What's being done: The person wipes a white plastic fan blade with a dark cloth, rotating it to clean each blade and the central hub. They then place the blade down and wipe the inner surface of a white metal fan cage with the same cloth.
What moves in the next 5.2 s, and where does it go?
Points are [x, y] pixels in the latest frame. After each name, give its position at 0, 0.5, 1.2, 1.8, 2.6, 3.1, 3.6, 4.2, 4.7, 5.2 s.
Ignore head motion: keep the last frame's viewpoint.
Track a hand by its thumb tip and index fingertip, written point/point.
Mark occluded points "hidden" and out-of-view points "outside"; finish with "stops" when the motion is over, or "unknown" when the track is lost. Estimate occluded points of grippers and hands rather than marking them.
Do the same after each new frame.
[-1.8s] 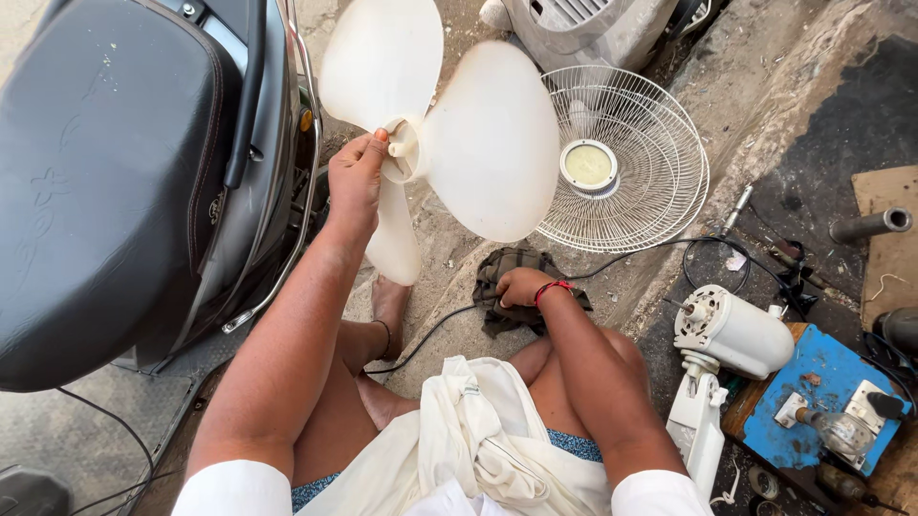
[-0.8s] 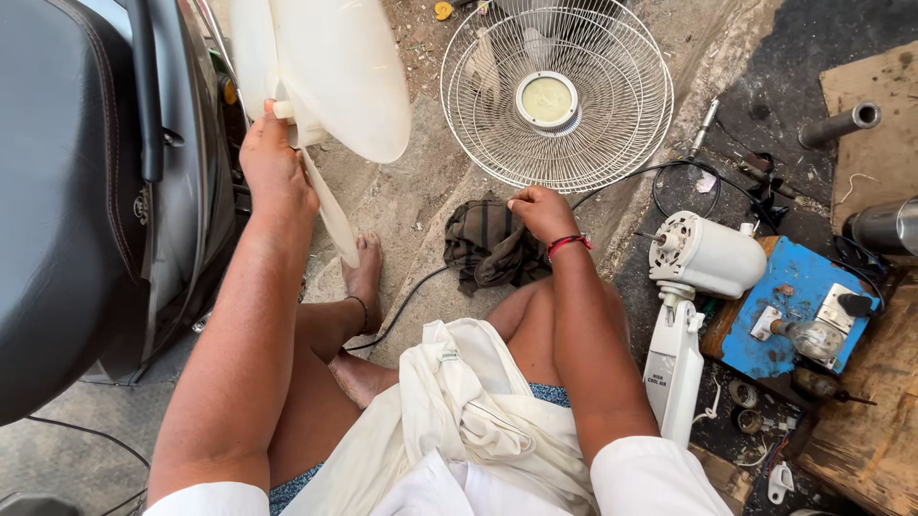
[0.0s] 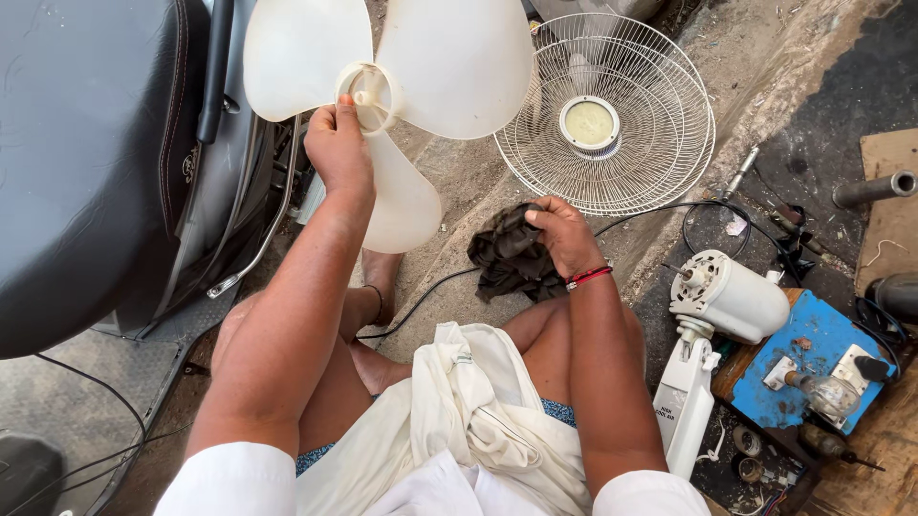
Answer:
white plastic three-blade fan propeller: [367, 97] [426, 119] [444, 120] [432, 112] [428, 150] [392, 143] [381, 133] [421, 128] [402, 100] [430, 149]
dark striped cloth: [514, 254] [516, 250] [536, 252] [546, 256] [549, 262] [545, 247] [550, 246] [572, 244] [535, 253] [579, 256]
left hand: [344, 95]/[358, 116] [407, 114]/[399, 127] [423, 111]/[417, 127] [424, 124]/[409, 127] [482, 206]/[470, 197] [473, 171]/[458, 172] [469, 124]/[457, 133] [424, 76]/[425, 86] [344, 42]/[357, 40] [363, 65]/[403, 69]
right hand: [531, 214]/[530, 209] [490, 211]/[481, 204] [470, 214]/[472, 206] [490, 194]/[482, 191] [505, 204]/[504, 197] [517, 186]/[511, 181] [524, 183]/[518, 178] [484, 200]/[482, 196] [527, 227]/[527, 210] [486, 195]/[468, 187]

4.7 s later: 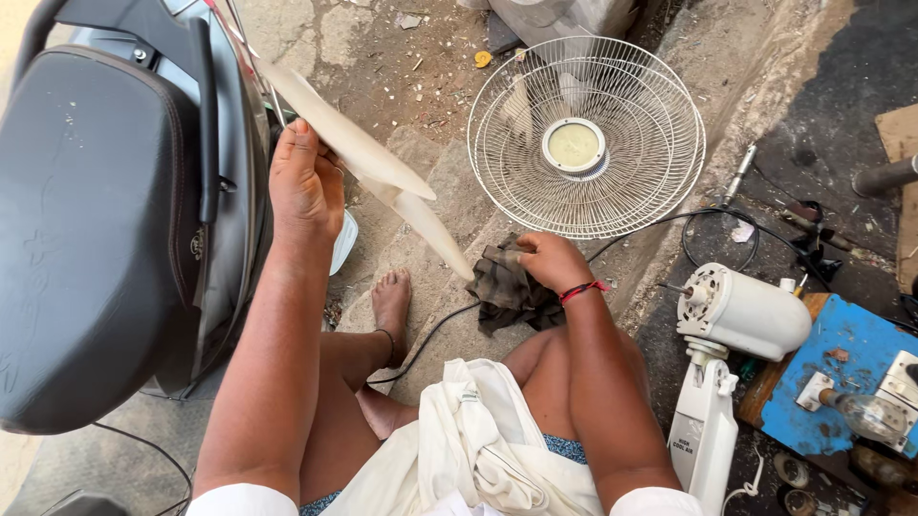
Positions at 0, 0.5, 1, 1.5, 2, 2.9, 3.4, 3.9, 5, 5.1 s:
white plastic three-blade fan propeller: [366, 165] [400, 204] [455, 162] [463, 158] [460, 170] [465, 250] [459, 254] [437, 203] [736, 142] [766, 125]
dark striped cloth: [514, 288] [532, 291] stops
left hand: [304, 126]/[317, 122] [315, 147]/[354, 143] [255, 123]/[322, 123] [322, 138]/[334, 124] [316, 140]/[329, 128] [362, 171]/[376, 170] [357, 171]/[370, 169] [296, 140]/[311, 131] [360, 226]/[376, 214] [368, 221]/[382, 209]
right hand: [518, 257]/[518, 239] [466, 235]/[452, 228] [519, 205]/[513, 200] [527, 199]/[519, 198] [539, 192]/[525, 194] [533, 200]/[580, 160] [538, 200]/[559, 175] [606, 176]/[588, 171] [750, 194]/[751, 183] [771, 179]/[768, 167]

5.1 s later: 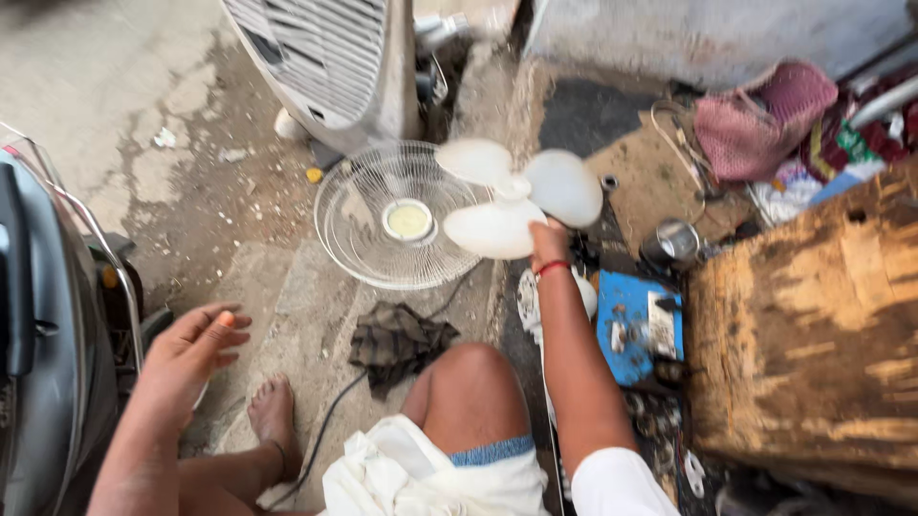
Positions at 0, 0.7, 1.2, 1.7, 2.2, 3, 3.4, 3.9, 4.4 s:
white plastic three-blade fan propeller: [514, 189] [487, 182] [420, 202] [411, 217] [470, 167] [591, 160] [578, 166] stops
left hand: [227, 321]/[238, 310] [284, 325]/[274, 309] [264, 337]/[253, 324] [286, 344]/[276, 334] [321, 343]/[308, 335] [315, 342]/[305, 339] [315, 341]/[306, 336] [324, 323]/[316, 316] [311, 330]/[300, 317]
right hand: [531, 221]/[527, 215] [504, 210]/[504, 204] [441, 227]/[442, 223] [436, 254]/[441, 242] [499, 223]/[499, 210] [616, 189]/[617, 182] [612, 201]/[622, 199] [508, 185]/[515, 178] [492, 237]/[499, 237]

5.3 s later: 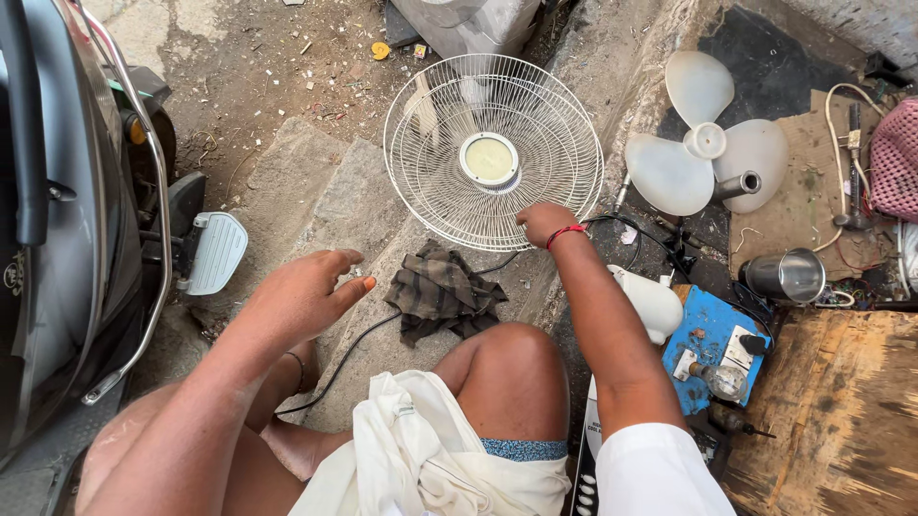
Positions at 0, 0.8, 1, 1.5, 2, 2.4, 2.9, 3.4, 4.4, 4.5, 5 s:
dark striped cloth: [442, 291] [442, 291] [442, 291] [442, 291] [442, 291] [442, 291] [434, 293] [447, 277] [543, 220] [606, 185] [517, 159]
white wire fan cage with pale yellow centre: [489, 159] [486, 161] [485, 162] [462, 184] [417, 228] [302, 102] [262, 120] [264, 126] [268, 131] [275, 133] [307, 144]
left hand: [370, 283]/[360, 259] [358, 282]/[348, 260] [357, 279]/[345, 258] [361, 214]/[360, 216] [369, 228]/[374, 233] [255, 206]/[218, 167] [143, 195]/[120, 156] [136, 196]/[119, 159] [136, 194]/[123, 162] [146, 191]/[132, 160] [200, 187]/[192, 158]
right hand: [535, 228]/[517, 222] [433, 231]/[440, 230] [439, 226]/[448, 224] [452, 231]/[461, 230] [419, 290]/[427, 289] [460, 257]/[469, 246] [436, 269]/[436, 258] [501, 264]/[497, 259] [659, 172]/[644, 141] [736, 124]/[719, 93] [628, 115]/[623, 86]

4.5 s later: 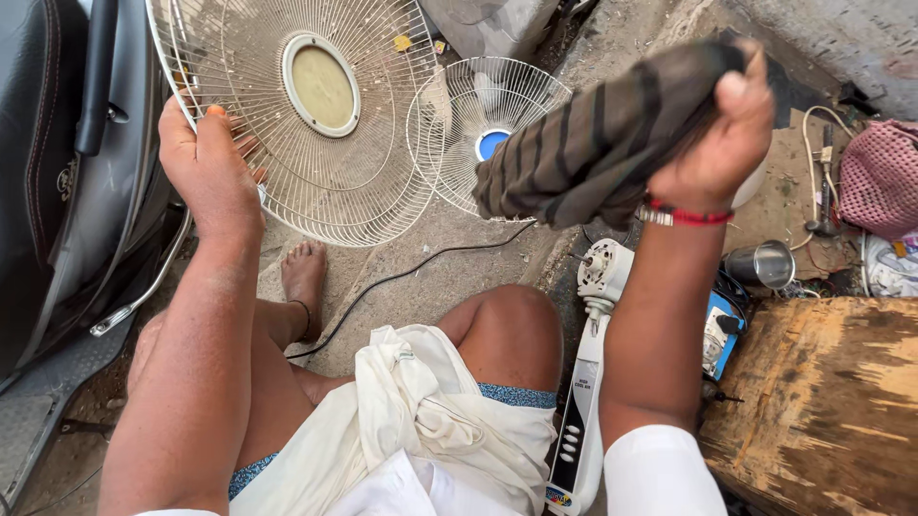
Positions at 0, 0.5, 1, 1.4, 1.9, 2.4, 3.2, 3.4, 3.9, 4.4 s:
dark striped cloth: [610, 139] [534, 121] [459, 191] [467, 209] [476, 209] [485, 207] [482, 204] [483, 204] [463, 213] [461, 213]
white wire fan cage with pale yellow centre: [321, 85] [350, 94] [390, 152] [406, 177] [407, 177] [407, 180] [408, 173] [407, 169] [407, 163] [414, 159]
left hand: [215, 111]/[204, 84] [261, 114]/[256, 89] [302, 145]/[290, 121] [315, 179]/[312, 155] [308, 185]/[300, 155] [305, 193]/[297, 160] [311, 189]/[306, 151] [312, 189]/[304, 149] [309, 191]/[296, 147] [327, 187]/[307, 145]
right hand: [717, 89]/[705, 64] [630, 91]/[628, 65] [405, 188]/[402, 171] [384, 196]/[387, 180] [386, 207]/[381, 192] [405, 188]/[398, 163] [409, 183]/[398, 160] [416, 185]/[406, 165] [385, 213]/[377, 199] [405, 202]/[396, 189]

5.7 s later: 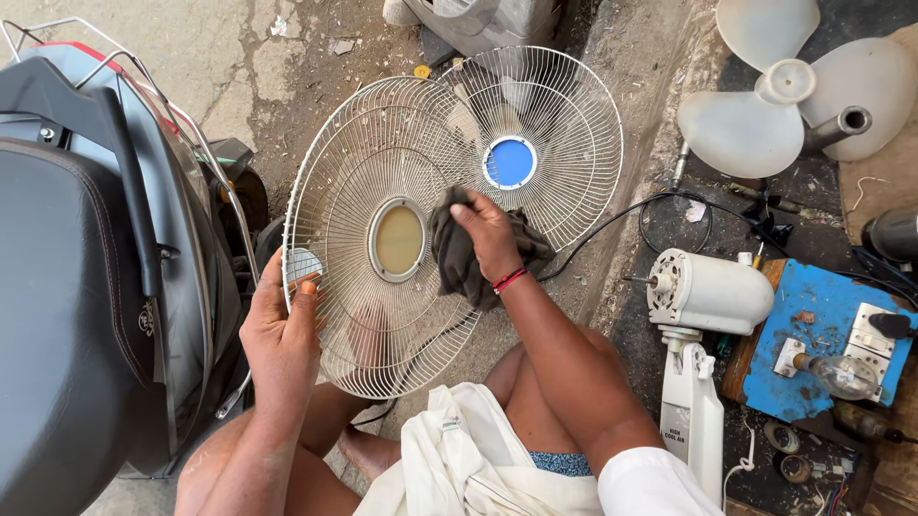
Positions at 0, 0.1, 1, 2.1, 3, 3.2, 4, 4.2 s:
dark striped cloth: [480, 249] [478, 239] [451, 256] [440, 270] [438, 286] [446, 280] [445, 293] [472, 268]
white wire fan cage with pale yellow centre: [397, 239] [401, 241] [380, 219] [373, 202] [349, 180] [335, 187] [336, 175] [331, 191]
white wire fan cage with blue centre: [509, 162] [509, 162] [509, 162] [509, 162] [468, 135] [448, 133] [377, 131] [377, 131]
left hand: [310, 284]/[289, 247] [318, 289]/[294, 249] [284, 275]/[259, 240] [276, 271]/[243, 235] [243, 266]/[210, 229] [222, 270]/[191, 237] [229, 260]/[203, 225] [205, 273]/[181, 238]
right hand: [456, 209]/[449, 196] [461, 200]/[454, 188] [421, 251]/[421, 238] [411, 259]/[426, 248] [426, 247]/[438, 237] [441, 235]/[456, 227] [437, 239]/[445, 229] [481, 201]/[493, 199]

